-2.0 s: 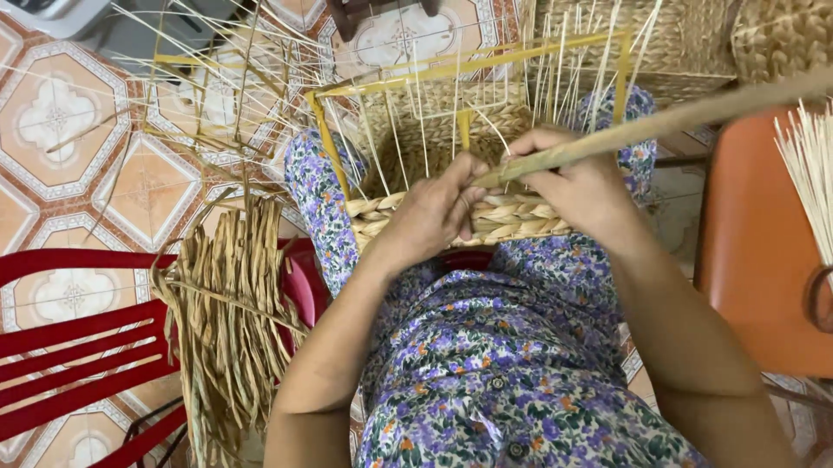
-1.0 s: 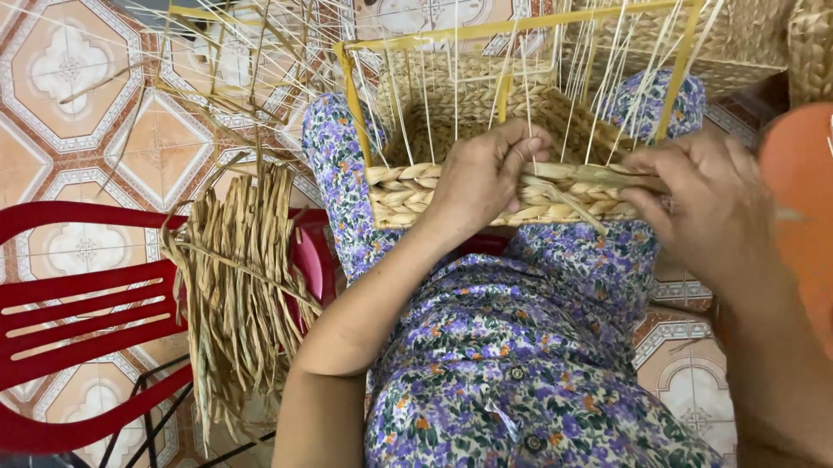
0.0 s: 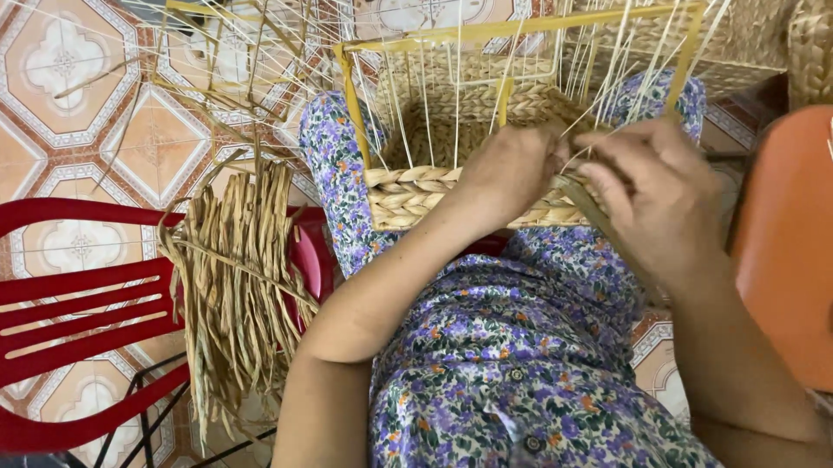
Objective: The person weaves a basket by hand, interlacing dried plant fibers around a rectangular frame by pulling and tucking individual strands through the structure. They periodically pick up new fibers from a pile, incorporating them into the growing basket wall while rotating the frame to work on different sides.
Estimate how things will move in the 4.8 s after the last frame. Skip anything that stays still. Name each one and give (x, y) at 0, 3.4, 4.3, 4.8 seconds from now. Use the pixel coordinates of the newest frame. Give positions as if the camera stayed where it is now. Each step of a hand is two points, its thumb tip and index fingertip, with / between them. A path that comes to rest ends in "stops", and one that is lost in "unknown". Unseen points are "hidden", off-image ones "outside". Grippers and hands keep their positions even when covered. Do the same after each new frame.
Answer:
rectangular woven basket with yellow frame: (508, 137) (514, 128) (534, 148) (538, 146)
greenish-tan dried fiber strand: (605, 227) (623, 242) stops
tan dried fiber strand with brown tip: hidden outside (399, 256) (669, 201)
left hand: (556, 155)/(555, 156) outside (559, 253)/(560, 237) (587, 179)/(579, 172)
right hand: (579, 168)/(586, 152) (691, 169)/(685, 157) unknown

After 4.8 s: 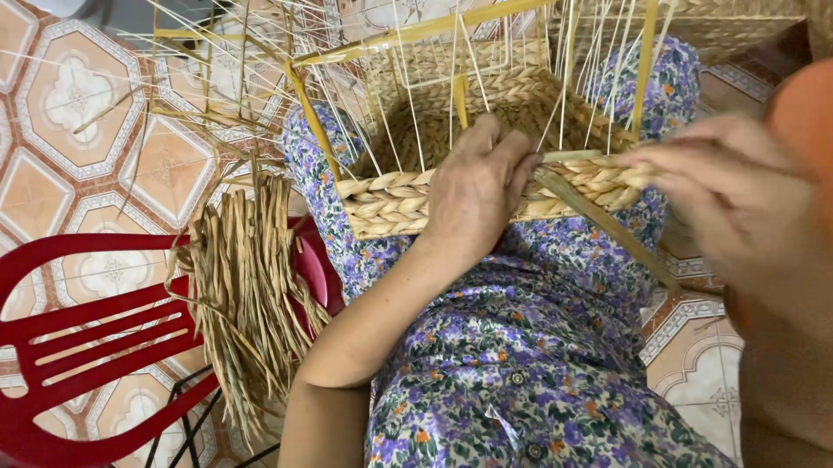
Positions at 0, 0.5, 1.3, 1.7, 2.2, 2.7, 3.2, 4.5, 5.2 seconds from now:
rectangular woven basket with yellow frame: (479, 130) (469, 134) (474, 131) (475, 128) (478, 130) (478, 129) (471, 129) (466, 123) (461, 132)
greenish-tan dried fiber strand: (609, 226) (609, 226) (578, 217) (633, 67) (723, 120) (655, 162) (712, 154) (650, 207) (627, 199)
tan dried fiber strand with brown tip: (631, 169) (553, 164) (572, 163) (567, 170) (625, 266) (620, 250) (607, 190) (644, 148) (616, 173)
left hand: (534, 158)/(524, 152) (514, 191)/(503, 185) (534, 154)/(537, 146) (544, 151)/(530, 149) (549, 160)/(552, 162) (540, 142)/(541, 127) (559, 192)/(573, 159) (587, 165)/(597, 133) (586, 194)/(598, 136)
right hand: (666, 174)/(642, 164) (549, 159)/(546, 143) (573, 223)/(587, 208) (586, 168)/(585, 152) (592, 157)/(585, 149) (635, 165)/(655, 156) (578, 187)/(591, 178) (650, 154)/(660, 129) (648, 217)/(653, 191)

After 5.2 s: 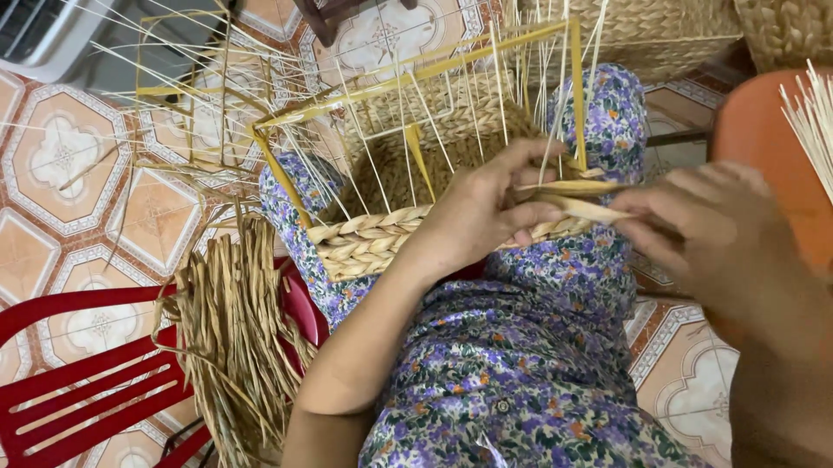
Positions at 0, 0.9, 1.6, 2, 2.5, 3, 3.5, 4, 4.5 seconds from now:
greenish-tan dried fiber strand: (599, 212) (639, 141) (645, 158) (638, 192) (612, 205) (621, 199) (621, 199) (612, 186) (602, 136)
tan dried fiber strand with brown tip: (586, 187) (605, 203) (605, 198) (618, 146) (561, 71) (589, 67) (682, 141) (529, 102) (515, 132)
left hand: (558, 211)/(564, 154) (557, 159)/(559, 165) (544, 158)/(546, 131) (595, 194)/(577, 182) (562, 161)/(549, 159) (568, 144)/(565, 139) (570, 157)/(580, 136) (581, 148)/(581, 141) (566, 159)/(583, 147)
right hand: (619, 229)/(622, 203) (610, 138)/(620, 116) (634, 198)/(643, 179) (622, 148)/(641, 120) (605, 116)/(587, 89) (617, 106)/(610, 102) (744, 93)/(704, 134) (600, 199)/(616, 165) (586, 150)/(593, 138)

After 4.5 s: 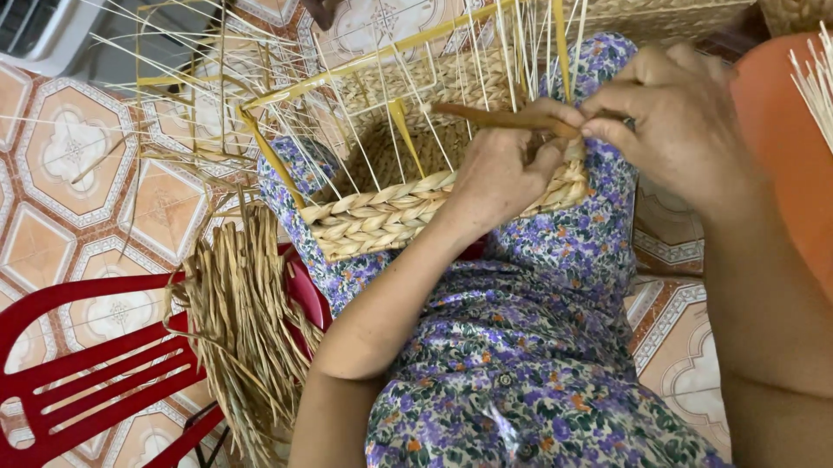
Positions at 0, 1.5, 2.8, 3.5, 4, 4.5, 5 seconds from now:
greenish-tan dried fiber strand: (592, 120) (544, 91) (519, 70) (522, 152) (520, 160) (496, 128) (462, 139)
tan dried fiber strand with brown tip: (505, 120) (634, 198) (545, 218) (524, 184) (525, 195) (511, 196) (499, 197)
left hand: (557, 145)/(574, 132) (556, 134)/(544, 102) (566, 177)/(575, 151) (539, 187)/(530, 151) (502, 173)/(496, 153) (492, 148)/(492, 144) (535, 175)/(537, 156)
right hand: (577, 135)/(584, 122) (565, 154)/(581, 118) (563, 112)/(555, 111) (569, 108)/(571, 89) (561, 168)/(532, 133) (527, 146)/(525, 133) (529, 129)/(523, 140)

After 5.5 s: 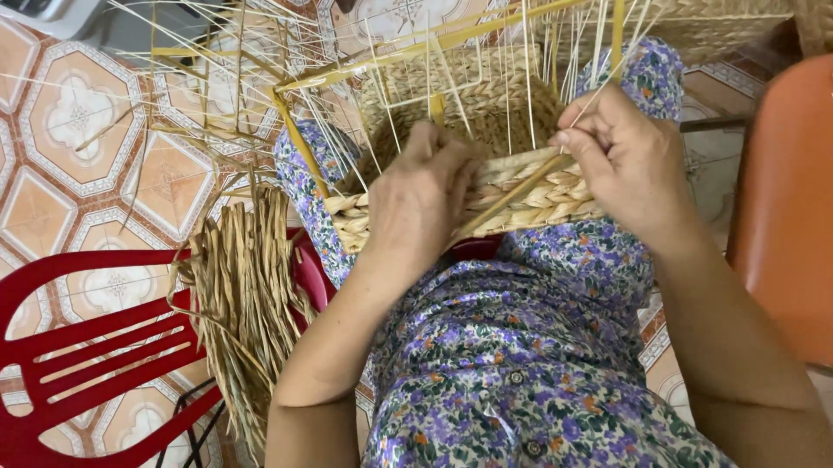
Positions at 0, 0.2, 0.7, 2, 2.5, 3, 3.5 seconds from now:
greenish-tan dried fiber strand: (508, 165) (501, 166) (521, 164) (510, 181) (494, 165) (496, 184) (499, 203)
left hand: (474, 167)/(478, 150) (486, 198)/(470, 152) (478, 183)/(500, 161) (484, 175)/(480, 160) (480, 183)/(497, 150) (530, 173)/(528, 163) (487, 179)/(469, 170)
right hand: (564, 131)/(572, 124) (567, 126)/(574, 125) (547, 164)/(542, 141) (547, 132)/(550, 125) (515, 166)/(513, 149) (536, 135)/(531, 131) (522, 153)/(523, 142)

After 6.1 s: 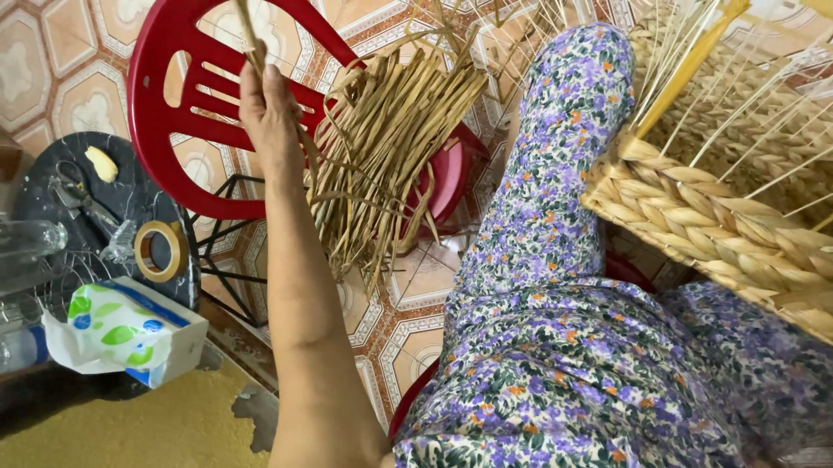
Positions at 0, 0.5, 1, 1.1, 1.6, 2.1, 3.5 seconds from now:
rectangular woven basket with yellow frame: hidden hidden hidden (814, 194) outside outside outside
greenish-tan dried fiber strand: hidden (827, 278) (827, 278) (827, 278) outside outside hidden
long tan dried fiber strand: (267, 72) (258, 121) (242, 118) (323, 77) (618, 261) (624, 256) (554, 247)
left hand: (266, 70)/(265, 51) (155, 71)/(167, 49) (214, 105)/(204, 66) (332, 94)/(339, 50) outside outside outside

